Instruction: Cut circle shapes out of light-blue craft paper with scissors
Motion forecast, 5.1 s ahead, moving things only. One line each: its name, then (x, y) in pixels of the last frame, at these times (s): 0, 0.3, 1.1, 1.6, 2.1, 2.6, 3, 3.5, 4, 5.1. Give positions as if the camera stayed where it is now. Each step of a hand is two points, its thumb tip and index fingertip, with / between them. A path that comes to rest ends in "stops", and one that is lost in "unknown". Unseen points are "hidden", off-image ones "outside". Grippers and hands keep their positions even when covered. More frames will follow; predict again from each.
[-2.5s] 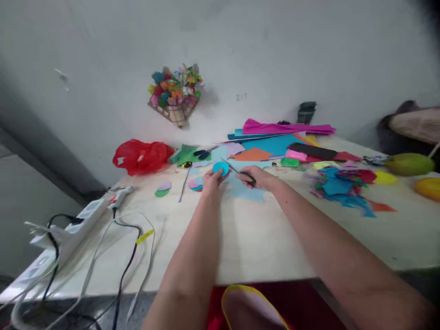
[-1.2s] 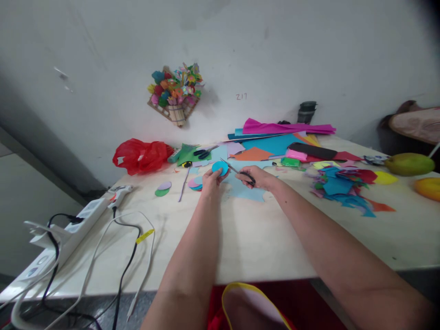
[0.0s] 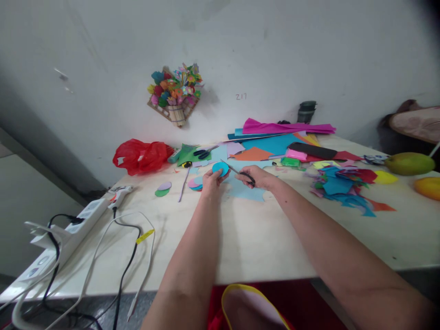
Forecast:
black-handled scissors: (240, 173) (243, 172) (244, 182) stops
bright blue paper circle: (221, 169) (220, 167) (228, 170) (229, 171) (229, 171) (229, 171) (229, 171) (230, 172) (235, 171) (238, 170)
light-blue paper circle: hidden hidden hidden hidden hidden hidden hidden hidden (232, 176) (200, 178)
left hand: (225, 167)/(223, 167) (224, 166)/(222, 169) (228, 165)/(229, 173) (228, 167)/(229, 174) (228, 169)/(230, 174) (228, 168)/(232, 174) (228, 169)/(231, 173) (229, 169)/(232, 174) (231, 168)/(234, 175) (200, 180)/(200, 179)
right hand: (233, 179)/(242, 179) (232, 177)/(241, 176) (245, 185)/(246, 183) (235, 174)/(235, 172) (236, 175)/(234, 173) (236, 176)/(234, 173) (236, 177)/(234, 173) (236, 176)/(234, 172) (237, 173)/(233, 171) (243, 173)/(240, 168)

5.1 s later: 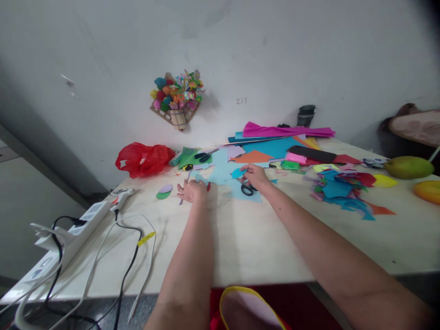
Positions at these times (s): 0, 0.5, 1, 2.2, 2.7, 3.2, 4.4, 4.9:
black-handled scissors: (245, 187) (245, 187) (244, 183) (261, 172) (273, 176) stops
bright blue paper circle: (238, 173) (241, 172) (243, 173) (263, 161) (244, 172) (235, 184) (243, 161) hidden
light-blue craft paper sheet: (229, 179) (229, 179) (229, 179) (229, 179) (229, 179) (236, 173) (225, 168) (228, 166)
right hand: (243, 176)/(240, 171) (243, 183)/(239, 170) (248, 186)/(242, 171) (261, 173)/(262, 157) (243, 186)/(243, 172) (245, 191)/(238, 188) (246, 165)/(244, 159) unknown

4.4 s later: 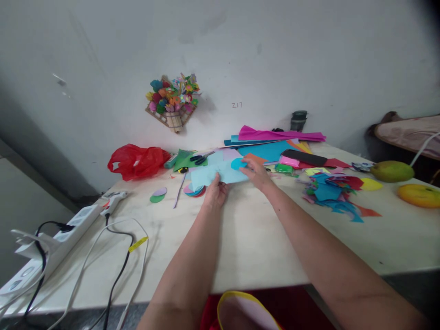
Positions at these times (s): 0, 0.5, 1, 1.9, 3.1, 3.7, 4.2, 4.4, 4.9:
bright blue paper circle: (238, 164) hidden hidden (275, 158) (243, 173) (235, 177) stops
light-blue craft paper sheet: (220, 171) (223, 169) (231, 167) (234, 168) hidden (230, 166) (230, 166) (230, 167) (234, 168)
left hand: (218, 172)/(219, 171) (216, 171)/(217, 171) (215, 171)/(218, 172) (227, 177)/(224, 177) unknown

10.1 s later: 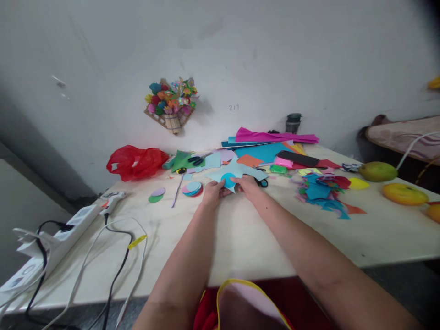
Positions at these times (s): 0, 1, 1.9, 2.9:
right hand: (228, 179)/(238, 179) (228, 178)/(237, 179) (225, 180)/(234, 180) (242, 166)/(242, 168)

